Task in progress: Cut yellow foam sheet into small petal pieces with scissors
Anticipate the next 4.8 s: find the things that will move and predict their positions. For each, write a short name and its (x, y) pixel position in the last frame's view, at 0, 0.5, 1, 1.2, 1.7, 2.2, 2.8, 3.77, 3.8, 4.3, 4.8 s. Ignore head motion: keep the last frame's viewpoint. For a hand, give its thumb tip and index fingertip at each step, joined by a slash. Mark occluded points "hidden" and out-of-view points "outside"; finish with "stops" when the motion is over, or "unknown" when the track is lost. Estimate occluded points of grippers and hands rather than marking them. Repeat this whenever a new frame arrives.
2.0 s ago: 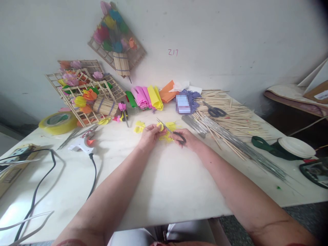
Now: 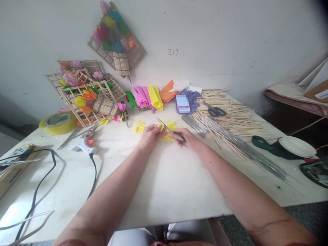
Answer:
black-handled scissors: (173, 132) (172, 132) (173, 131) (175, 131) (177, 132) (176, 133) (176, 132) (176, 132) (176, 132) (180, 131) (182, 128)
small yellow foam piece: (160, 126) (160, 127) (158, 125) (160, 126) (163, 127) (164, 128) (163, 128) (162, 127) (162, 127) (162, 125) (154, 122)
left hand: (163, 125)/(162, 128) (162, 125)/(161, 128) (161, 124)/(160, 127) (163, 125)/(161, 127) (164, 127)/(162, 129) (165, 128)/(163, 130) (165, 128)/(163, 129) (162, 126)/(162, 128) (162, 126)/(162, 128) (161, 126)/(162, 126) (153, 120)/(153, 123)
right hand: (169, 135)/(174, 139) (169, 136)/(175, 140) (169, 136)/(175, 140) (172, 134)/(176, 139) (175, 137)/(176, 139) (174, 138)/(179, 140) (174, 136)/(179, 140) (174, 137)/(180, 140) (174, 137)/(180, 140) (178, 135)/(185, 139) (180, 132)/(177, 131)

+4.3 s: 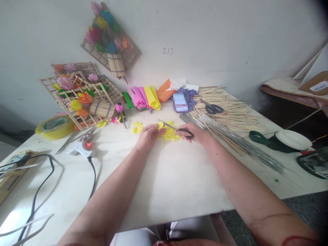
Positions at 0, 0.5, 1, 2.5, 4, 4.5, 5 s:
black-handled scissors: (178, 130) (180, 127) (181, 125) (177, 125) (176, 119) (176, 120) (179, 117)
small yellow foam piece: (160, 125) (151, 122) (140, 126) hidden hidden hidden hidden
small yellow foam piece: hidden hidden hidden (161, 127) (167, 124) (166, 125) (170, 124)
left hand: (158, 125)/(160, 125) (150, 121)/(151, 123) (144, 123)/(142, 122) (162, 128)/(160, 129) (169, 128)/(165, 122) (168, 128)/(164, 129) (173, 125)/(169, 129)
right hand: (176, 134)/(183, 137) (178, 131)/(175, 130) (177, 129)/(176, 128) (174, 129)/(171, 125) (170, 128)/(170, 119) (170, 125)/(171, 120) (175, 121)/(174, 116)

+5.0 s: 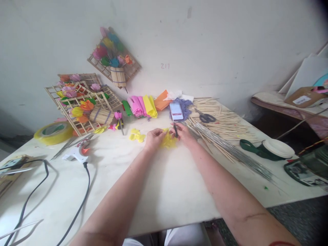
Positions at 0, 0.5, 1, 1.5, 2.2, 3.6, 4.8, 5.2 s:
black-handled scissors: (174, 125) (171, 131) (168, 135) stops
small yellow foam piece: (166, 131) (156, 129) stops
left hand: (168, 132)/(164, 136) (159, 130)/(155, 132) (156, 129)/(153, 131) (156, 128)/(152, 131) (156, 129)/(153, 131) (155, 129)/(153, 130) (157, 130)/(156, 131) (157, 129)/(156, 131)
right hand: (170, 129)/(170, 125) (167, 134)/(168, 136) (167, 137)/(169, 142) stops

